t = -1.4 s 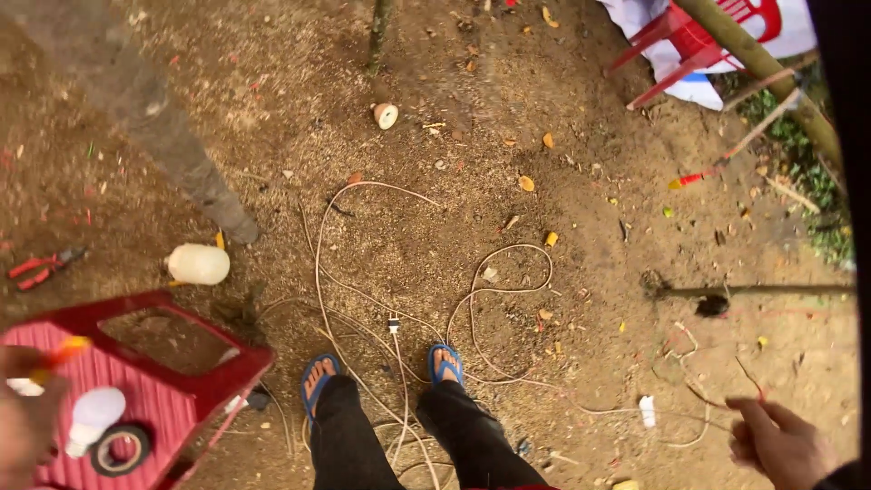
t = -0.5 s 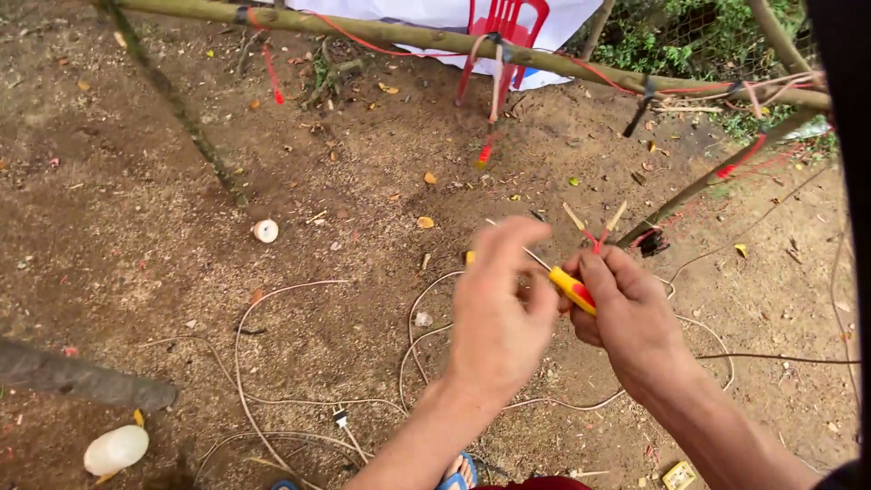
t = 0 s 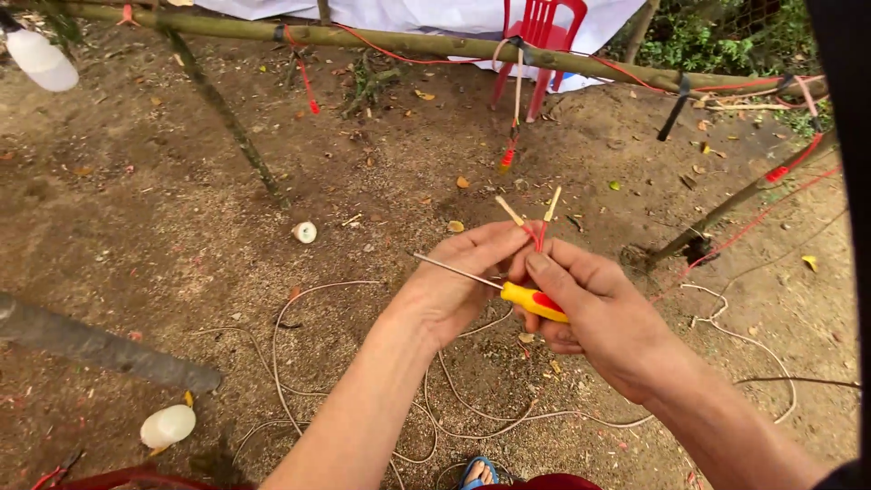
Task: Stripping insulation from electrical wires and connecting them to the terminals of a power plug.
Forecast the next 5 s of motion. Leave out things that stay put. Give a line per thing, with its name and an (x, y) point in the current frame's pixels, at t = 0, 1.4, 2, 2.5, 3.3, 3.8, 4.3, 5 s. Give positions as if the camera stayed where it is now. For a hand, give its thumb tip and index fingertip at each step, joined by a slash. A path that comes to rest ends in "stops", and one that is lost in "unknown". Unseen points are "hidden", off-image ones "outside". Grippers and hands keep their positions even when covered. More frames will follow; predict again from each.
yellow and red screwdriver: (517, 294) (485, 309) (477, 312) (478, 310) (467, 312) (472, 317) (477, 312) (447, 305)
red wire with two brass plug pins: (538, 241) (422, 280) (420, 286) (419, 284) (418, 286) (418, 290) (416, 295) (384, 290)
left hand: (526, 233)/(544, 234) (418, 264)/(420, 250) (419, 269)/(422, 255) (417, 267)/(423, 255) (412, 273)/(422, 268) (415, 278)/(425, 274) (417, 281)/(422, 275) (384, 273)/(388, 267)
right hand: (527, 260)/(512, 281) (476, 321)/(472, 310) (469, 327)/(466, 306) (472, 326)/(468, 306) (471, 321)/(473, 356) (478, 310)/(450, 325) (482, 320)/(484, 325) (441, 314)/(453, 304)

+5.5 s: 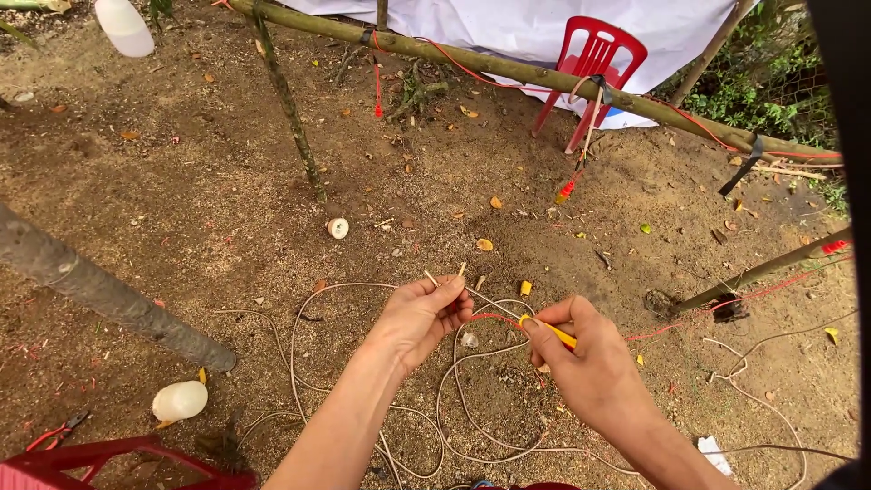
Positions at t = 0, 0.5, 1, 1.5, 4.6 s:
yellow and red screwdriver: (531, 321) (529, 329) (584, 308) (552, 330) hidden
red wire with two brass plug pins: (455, 304) (459, 302) (458, 300) (527, 312) (515, 323)
left hand: (459, 286)/(461, 280) (462, 289)/(467, 283) (463, 283)/(466, 283) (536, 296)/(532, 293) unknown
right hand: (532, 326)/(535, 332) (535, 325)/(543, 342) (572, 323)/(546, 291) (523, 333)/(505, 338) (515, 336)/(506, 348)

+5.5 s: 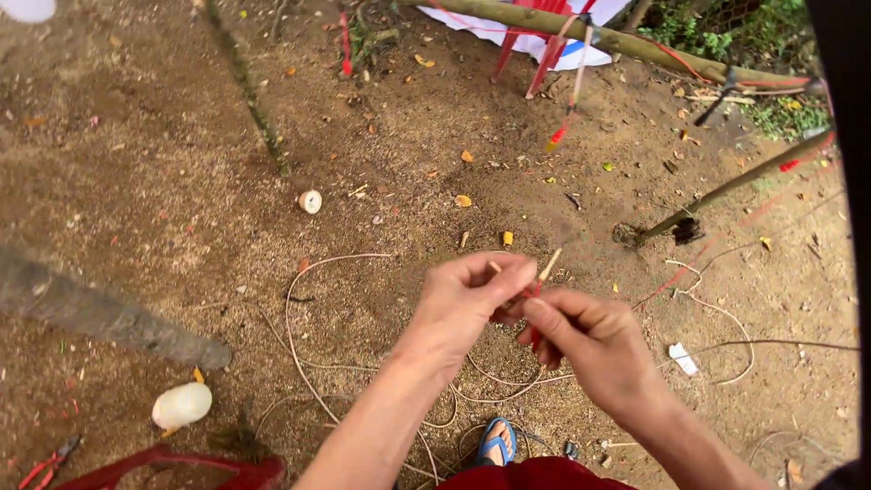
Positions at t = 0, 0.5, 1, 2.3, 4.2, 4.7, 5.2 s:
red wire with two brass plug pins: (532, 291) (565, 299) (596, 288) (499, 269) (547, 340) (521, 336) (488, 327)
left hand: (529, 274)/(532, 269) (559, 295)/(552, 269) (605, 281)/(600, 272) (498, 259)/(489, 258) unknown
right hand: (529, 315)/(511, 312) (569, 308)/(556, 309) (596, 301)/(600, 313) unknown

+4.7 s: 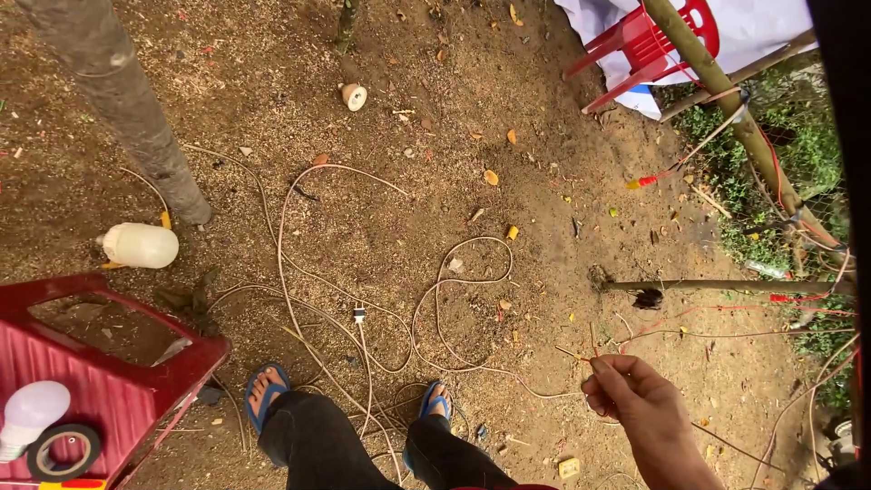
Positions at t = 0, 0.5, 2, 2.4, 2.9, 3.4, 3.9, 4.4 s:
red wire with two brass plug pins: (593, 362) (566, 340) (709, 327) (700, 300) (697, 302) (739, 312) (727, 320) (723, 316)
right hand: (601, 371)/(592, 370) (572, 350)/(565, 345) (708, 338)/(704, 330) (701, 315)/(699, 304) (692, 313)/(692, 306) (740, 317)/(735, 309) (726, 318)/(723, 314) (713, 317)/(712, 312)

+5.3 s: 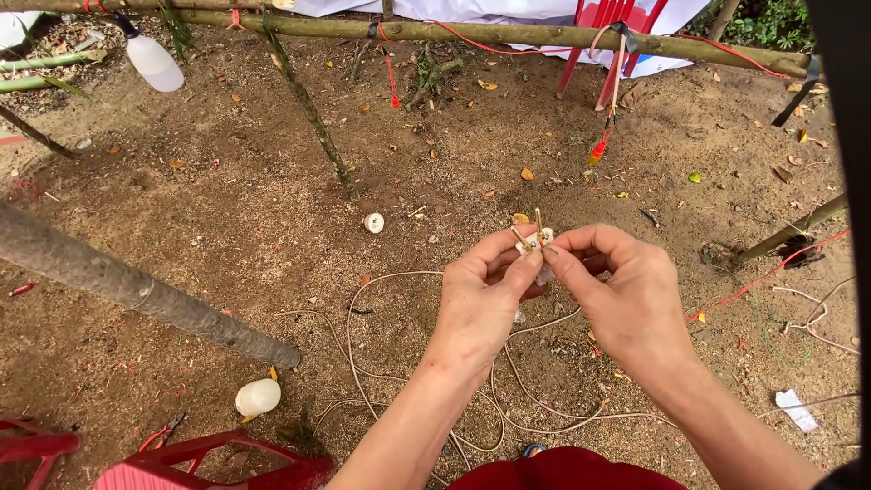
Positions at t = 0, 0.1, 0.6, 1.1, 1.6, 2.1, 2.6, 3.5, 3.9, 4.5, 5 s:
red wire with two brass plug pins: (542, 255) (542, 254) (547, 264) (541, 256) (542, 254) (544, 253) (540, 249) (534, 254) (534, 264) (523, 267) (520, 258)
white plastic plug housing: (538, 249) (538, 249) (543, 264) (537, 261) (532, 251) (538, 247) (534, 237) (530, 251) (527, 262) (518, 267) (513, 261)
left hand: (539, 257)/(539, 225) (538, 256)/(537, 225) (540, 258)/(541, 236) (528, 256)/(530, 230) (525, 253)/(525, 226) (533, 243)/(528, 214) (530, 235)/(526, 214) (516, 235)/(521, 226) (509, 247)/(516, 239) (505, 255)/(509, 247) (495, 247)/(500, 239)
right hand: (548, 252)/(549, 253) (548, 252)/(550, 255) (545, 257)/(546, 252) (548, 259)/(552, 245) (552, 265)/(550, 263) (546, 263)/(548, 264) (550, 260)/(552, 262) (539, 264)/(541, 264) (538, 268)/(537, 271) (526, 273)/(527, 270) (528, 258)/(519, 260)

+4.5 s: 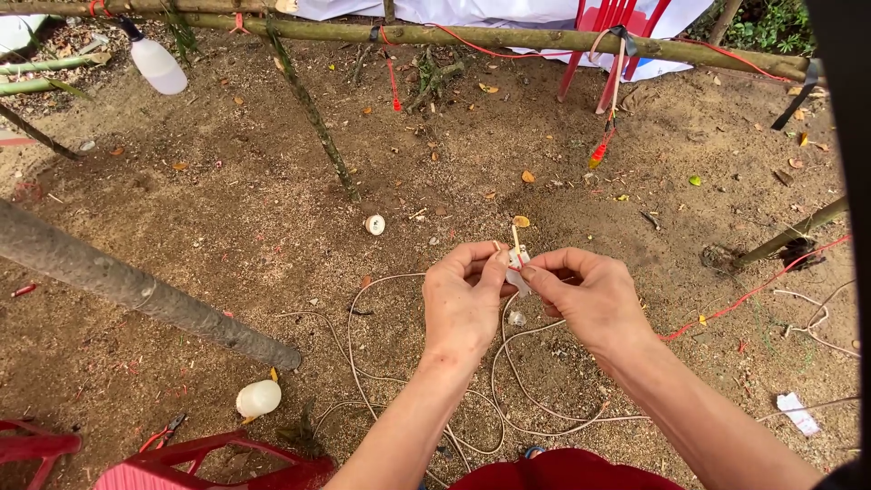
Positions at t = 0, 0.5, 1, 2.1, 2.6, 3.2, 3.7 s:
red wire with two brass plug pins: (521, 268) (518, 260) (519, 261) (520, 253) (519, 247) (526, 240) (527, 244)
white plastic plug housing: (516, 268) (511, 262) (513, 261) (509, 248) (507, 243) (512, 241) (519, 239)
left hand: (503, 256)/(507, 249) (493, 249)/(498, 241) (499, 243)/(503, 236) (483, 238)/(484, 233) (480, 234)/(481, 231) (493, 225)/(494, 219) (504, 224)/(507, 217)
right hand: (524, 275)/(525, 272) (526, 260)/(517, 262) (522, 250)/(516, 246) (530, 241)/(530, 245) (533, 238)/(531, 238) (538, 227)/(542, 230) (529, 236)/(533, 233)

